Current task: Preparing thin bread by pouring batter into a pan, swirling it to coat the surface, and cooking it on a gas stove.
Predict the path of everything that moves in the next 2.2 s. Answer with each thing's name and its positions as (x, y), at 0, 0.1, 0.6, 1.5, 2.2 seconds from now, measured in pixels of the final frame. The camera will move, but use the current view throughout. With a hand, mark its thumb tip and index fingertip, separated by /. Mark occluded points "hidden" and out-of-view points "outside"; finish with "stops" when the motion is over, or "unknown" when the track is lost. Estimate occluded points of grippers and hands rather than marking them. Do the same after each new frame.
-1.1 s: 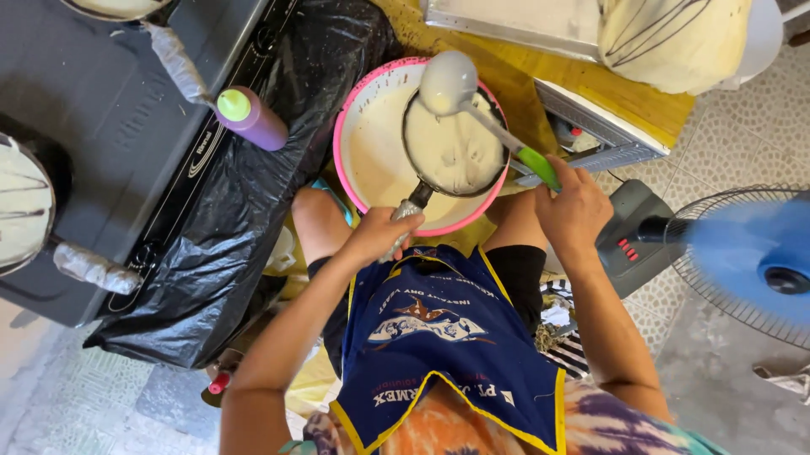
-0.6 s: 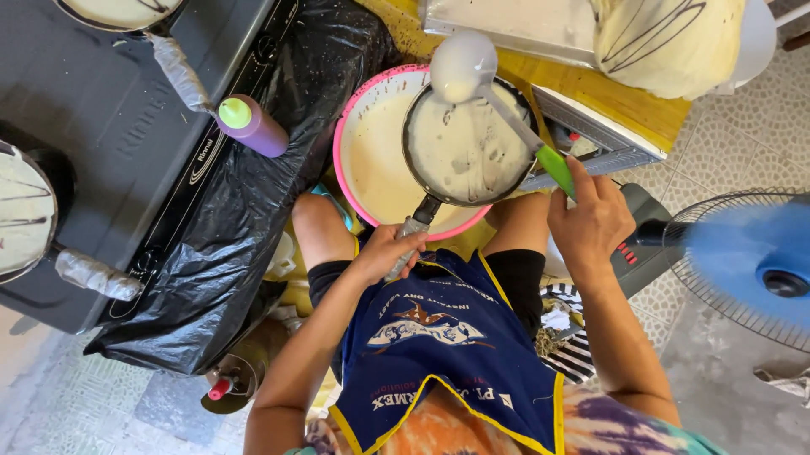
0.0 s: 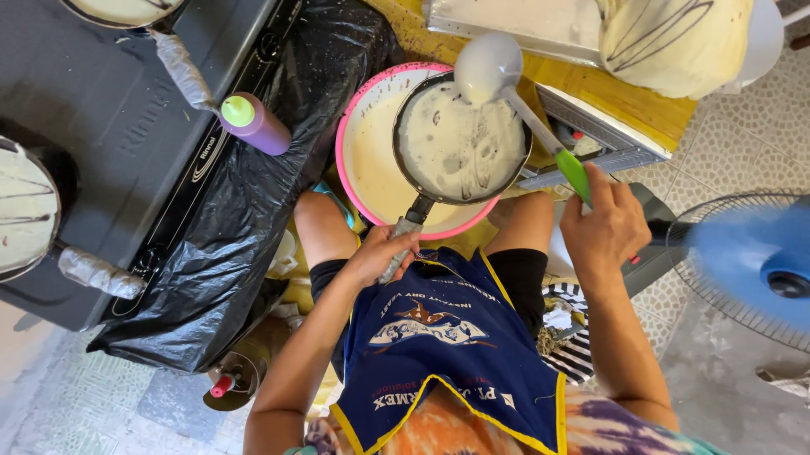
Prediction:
small black batter-coated pan with wrapped handle: (461, 139) (467, 144) (415, 131) (394, 125) (97, 115)
metal ladle with green handle: (519, 107) (502, 107) (519, 134) hidden hidden
black pan with chocolate-striped crepe: (25, 209) (25, 209) (25, 209) (25, 209) outside
left hand: (418, 233)/(415, 249) (421, 235)/(419, 251) (385, 222)/(368, 231) (369, 218)/(354, 221) (160, 231)/(183, 237)
right hand: (580, 196)/(587, 167) (570, 192)/(577, 161) (569, 199)/(576, 179) (415, 233)/(424, 215) (19, 228)/(29, 247)

